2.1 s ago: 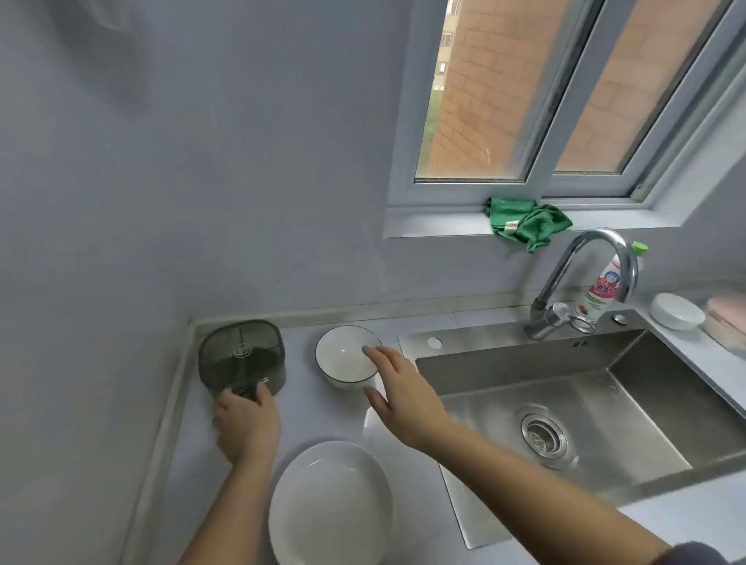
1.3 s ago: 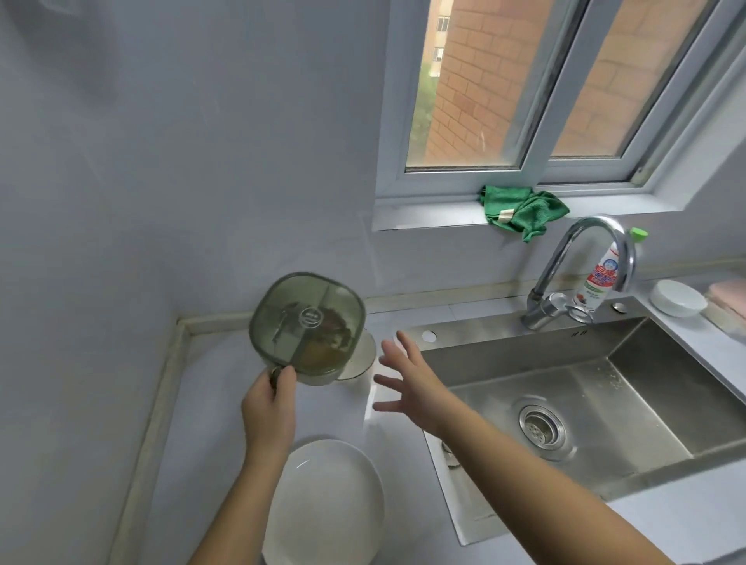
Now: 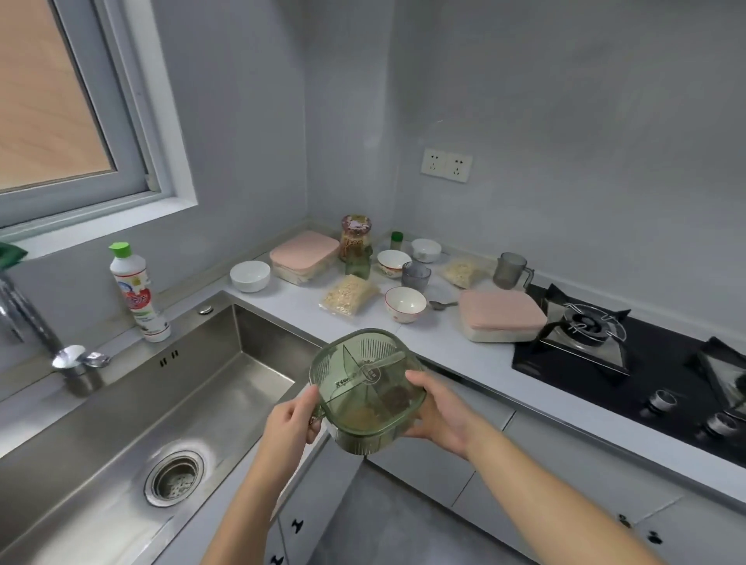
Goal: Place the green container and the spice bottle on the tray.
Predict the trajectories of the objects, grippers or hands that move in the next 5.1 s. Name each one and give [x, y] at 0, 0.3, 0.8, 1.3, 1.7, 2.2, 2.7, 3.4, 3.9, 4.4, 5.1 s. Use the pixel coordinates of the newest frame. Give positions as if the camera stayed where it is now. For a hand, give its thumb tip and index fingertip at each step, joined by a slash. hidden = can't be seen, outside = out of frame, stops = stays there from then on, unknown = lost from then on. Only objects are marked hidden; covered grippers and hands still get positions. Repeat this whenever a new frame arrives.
green translucent seasoning container: [367, 388] [368, 309] [371, 248] [378, 205] [375, 198] [381, 193] [408, 215] [577, 297] outside outside outside
spice bottle with green cap: [396, 242] [396, 242] [396, 242] [396, 242] [396, 241] [422, 208] [461, 228] [657, 329] outside outside outside
left hand: [316, 384]/[310, 425] [329, 298]/[326, 327] [340, 238]/[340, 259] [353, 200]/[356, 218] [349, 198]/[361, 212] [354, 192]/[362, 209] [377, 204]/[372, 228] [537, 282]/[532, 313] outside outside outside
right hand: [403, 374]/[388, 368] [397, 301]/[388, 301] [401, 233]/[386, 245] [395, 230]/[407, 226] [391, 247]/[395, 242] [418, 211]/[422, 202] [454, 227]/[462, 214] [644, 330]/[660, 308] outside outside outside

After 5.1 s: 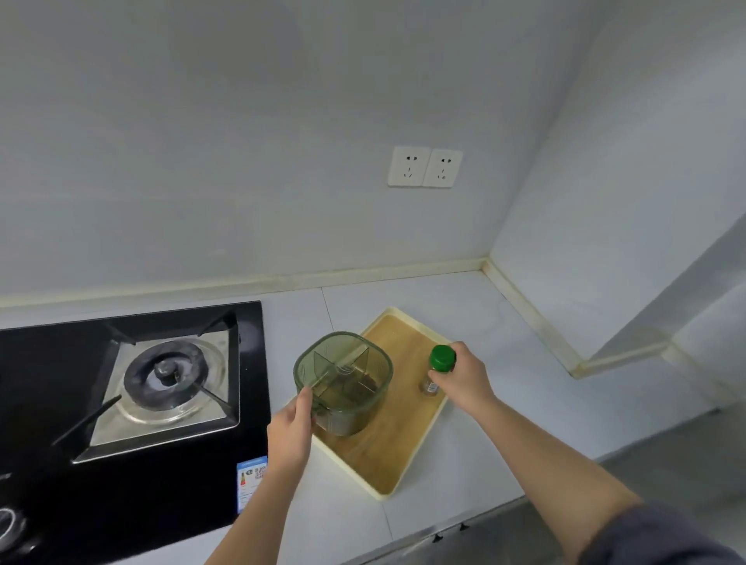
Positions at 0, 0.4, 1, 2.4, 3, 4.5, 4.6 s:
green translucent seasoning container: [344, 381] [352, 374] [347, 389] [315, 299] [313, 292] [311, 287] [311, 286]
spice bottle with green cap: [438, 367] [448, 347] [461, 352] [422, 318] [418, 315] [435, 312] [436, 311]
wood-pattern tray with cream rim: [382, 402] [382, 402] [388, 398] [353, 322] [349, 320] [358, 315] [358, 315]
left hand: [306, 386]/[312, 422] [318, 388]/[326, 418] [317, 401]/[315, 412] [281, 278]/[282, 288] [286, 270]/[273, 265] [330, 315]/[344, 283] [330, 315]/[346, 281]
right hand: [432, 373]/[440, 354] [444, 352]/[451, 338] [454, 358]/[459, 345] [412, 325]/[422, 329] [406, 321]/[417, 323] [424, 323]/[432, 324] [425, 322]/[433, 324]

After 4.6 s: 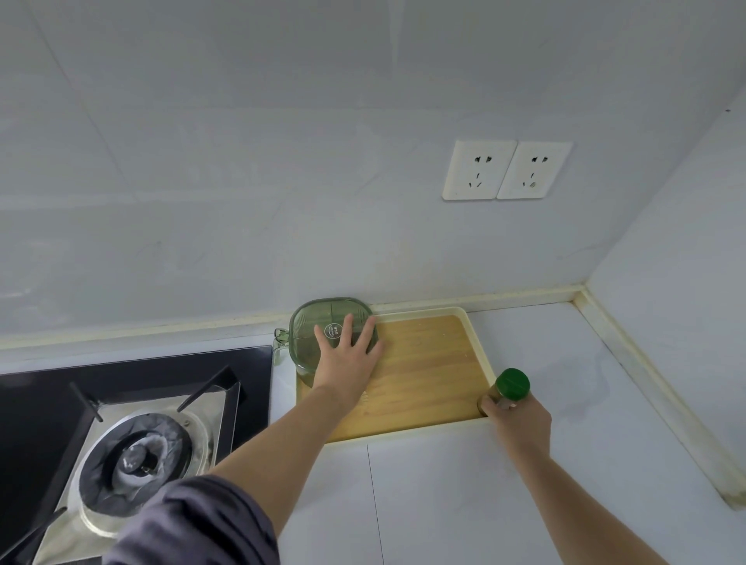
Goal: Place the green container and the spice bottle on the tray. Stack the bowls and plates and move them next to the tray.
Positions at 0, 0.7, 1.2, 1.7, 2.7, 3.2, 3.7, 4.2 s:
left hand: [354, 377]/[378, 330] [339, 415]/[350, 403] [351, 441]/[344, 414] [338, 375]/[377, 336] outside unknown
right hand: [488, 401]/[501, 407] [480, 404]/[496, 402] [490, 448]/[510, 424] [482, 463]/[483, 430] outside unknown

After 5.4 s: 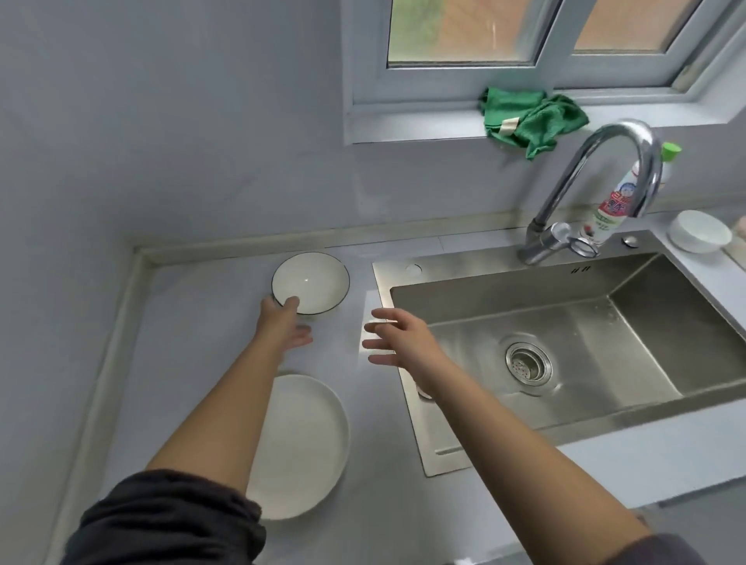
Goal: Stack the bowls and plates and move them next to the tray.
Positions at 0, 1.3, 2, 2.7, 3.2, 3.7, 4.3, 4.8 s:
white bowl with dark rim: [310, 284] [243, 471] [252, 463] [324, 475] outside hidden hidden hidden
white plate: [291, 445] [291, 445] [291, 445] [336, 469] outside outside outside hidden
left hand: [297, 303]/[290, 300] [220, 445]/[250, 422] [240, 433]/[227, 410] [302, 420]/[299, 401] outside/[557, 510] outside unknown
right hand: [380, 328]/[372, 316] [324, 460]/[310, 426] [328, 438]/[346, 405] [389, 438]/[402, 415] outside outside unknown

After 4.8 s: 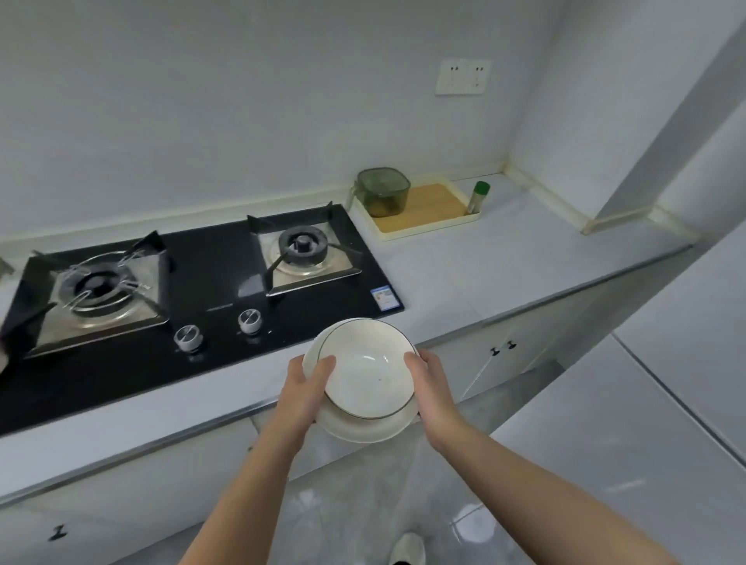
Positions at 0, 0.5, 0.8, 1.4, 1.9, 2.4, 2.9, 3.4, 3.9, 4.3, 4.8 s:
white bowl with dark rim: [367, 368] [474, 266] [511, 243] [517, 239] [514, 241] [517, 236] [525, 211] [519, 184] [509, 173] stops
white plate: [364, 398] [474, 278] [507, 251] [514, 246] [512, 248] [513, 244] [520, 219] [516, 192] [507, 181] stops
left hand: [327, 354]/[316, 352] [449, 256]/[434, 263] [494, 226]/[479, 242] [499, 223]/[481, 246] [492, 232]/[478, 243] [482, 248]/[485, 246] [495, 224]/[492, 224] [495, 199]/[496, 199] [488, 189]/[491, 188] [486, 187]/[490, 187] [499, 205]/[495, 205]
right hand: [406, 357]/[408, 349] [505, 259]/[502, 259] [534, 235]/[532, 246] [539, 238]/[537, 243] [538, 240]/[532, 246] [537, 265]/[534, 257] [545, 238]/[536, 230] [539, 209]/[532, 206] [529, 193]/[522, 191] [527, 190]/[521, 191] [525, 205]/[520, 209]

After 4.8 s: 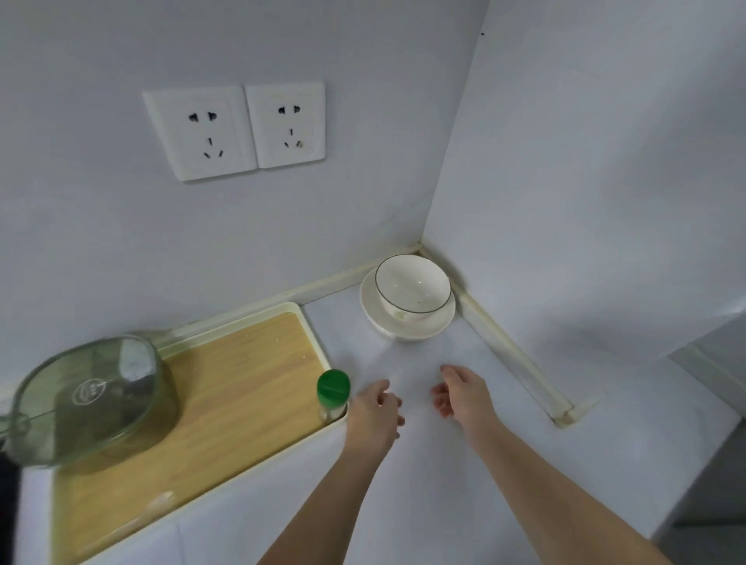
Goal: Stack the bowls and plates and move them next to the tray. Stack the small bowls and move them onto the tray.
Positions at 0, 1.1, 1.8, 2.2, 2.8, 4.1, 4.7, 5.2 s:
wood-pattern tray with cream rim: [192, 419] [225, 404] [276, 383] [282, 384] [282, 384] hidden hidden hidden
left hand: [385, 394]/[384, 376] outside/[84, 526] [151, 545]/[176, 506] [137, 522]/[115, 514] unknown
right hand: [444, 370]/[435, 373] [336, 425]/[335, 410] [380, 400]/[380, 383] [365, 427]/[386, 404] unknown

